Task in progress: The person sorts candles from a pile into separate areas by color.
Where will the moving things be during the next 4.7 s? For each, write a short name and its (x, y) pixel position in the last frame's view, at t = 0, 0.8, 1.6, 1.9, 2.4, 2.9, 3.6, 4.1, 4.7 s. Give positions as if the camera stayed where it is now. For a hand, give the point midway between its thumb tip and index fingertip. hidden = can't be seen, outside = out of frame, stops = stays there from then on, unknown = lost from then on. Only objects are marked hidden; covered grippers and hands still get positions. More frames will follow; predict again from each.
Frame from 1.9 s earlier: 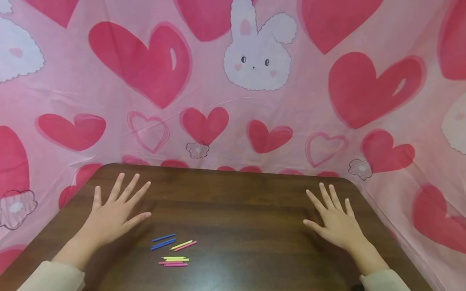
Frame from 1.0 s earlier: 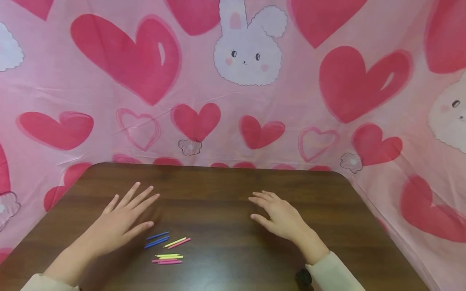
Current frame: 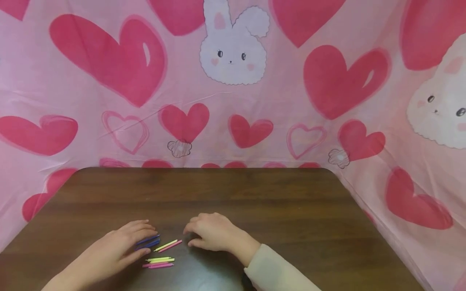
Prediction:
pink candle: (170, 247) (170, 247) (172, 249) (179, 246) (197, 241) (221, 230) (237, 211) (244, 203) (242, 205)
left hand: (152, 246) (150, 255) (155, 256) (156, 256) (157, 261) (161, 259) (163, 260) (163, 261) (164, 267)
right hand: (185, 244) (179, 250) (184, 250) (191, 247) (209, 242) (230, 231) (245, 213) (253, 206) (251, 207)

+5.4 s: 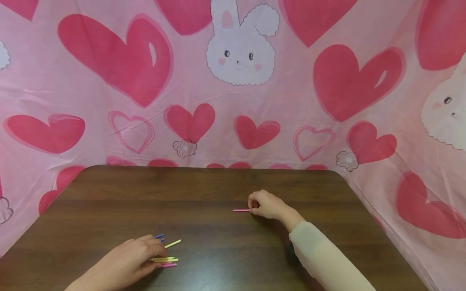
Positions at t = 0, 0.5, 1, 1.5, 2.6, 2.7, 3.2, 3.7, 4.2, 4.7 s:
pink candle: (165, 264) (165, 264) (165, 264) (165, 264) (165, 264) (163, 264) (161, 258) (172, 241) (189, 226) (203, 215)
left hand: (164, 270) (157, 270) (151, 274) (147, 273) (147, 272) (147, 272) (147, 265) (158, 247) (177, 231) (194, 219)
right hand: (251, 214) (251, 213) (233, 231) (212, 253) (187, 274) (187, 276) (187, 277) (185, 280) (185, 284) outside

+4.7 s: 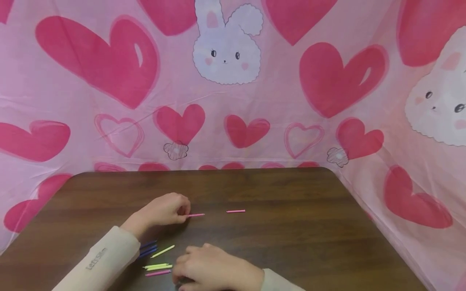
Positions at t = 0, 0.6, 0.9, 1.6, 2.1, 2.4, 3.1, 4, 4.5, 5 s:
pink candle: (194, 215) (211, 207) (217, 206) (231, 204) (234, 207) stops
left hand: (186, 221) (201, 211) (209, 209) (222, 208) (226, 210) (220, 207) (197, 205) (168, 213) (150, 228) (138, 240)
right hand: outside outside outside outside outside outside outside (169, 278) (165, 280) (165, 280)

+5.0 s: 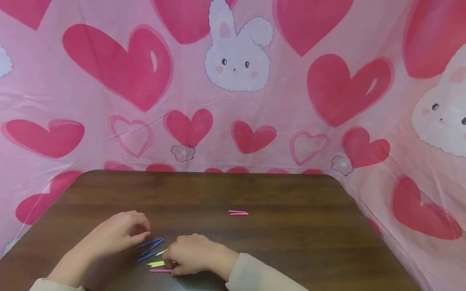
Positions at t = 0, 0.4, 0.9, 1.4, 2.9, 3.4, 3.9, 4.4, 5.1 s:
pink candle: (162, 271) (160, 274) (163, 275) (167, 267) (229, 228) (239, 217) stops
left hand: (147, 238) (141, 246) (131, 261) (138, 263) (148, 264) (152, 261) (155, 260) (155, 262) (152, 264)
right hand: (171, 277) (174, 275) (176, 273) (180, 266) (239, 232) (248, 221) (248, 219) (247, 219) (244, 219)

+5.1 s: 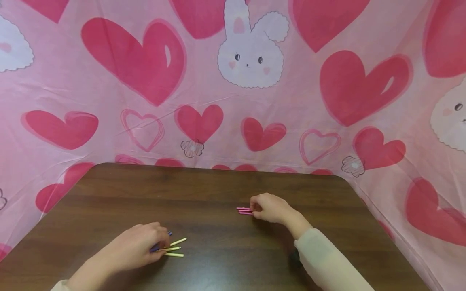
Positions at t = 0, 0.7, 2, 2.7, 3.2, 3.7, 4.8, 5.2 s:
yellow candle: (173, 255) (173, 255) (175, 254) (176, 253) (175, 255) (170, 255) (173, 217) (186, 210)
left hand: (161, 256) (162, 259) (164, 260) (164, 261) (164, 261) (156, 259) (162, 224) (175, 215)
right hand: (252, 216) (235, 226) (202, 252) (191, 257) (188, 257) (188, 257) (183, 259) (182, 261)

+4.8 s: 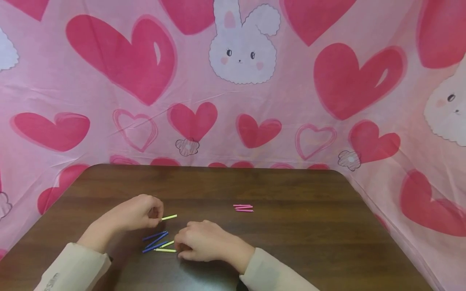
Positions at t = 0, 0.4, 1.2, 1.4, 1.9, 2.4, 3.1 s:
yellow candle: (168, 217) (181, 210) (197, 205) (203, 205) (209, 204) stops
left hand: (157, 224) (170, 215) (188, 209) (194, 208) (202, 206) (182, 207) (151, 218)

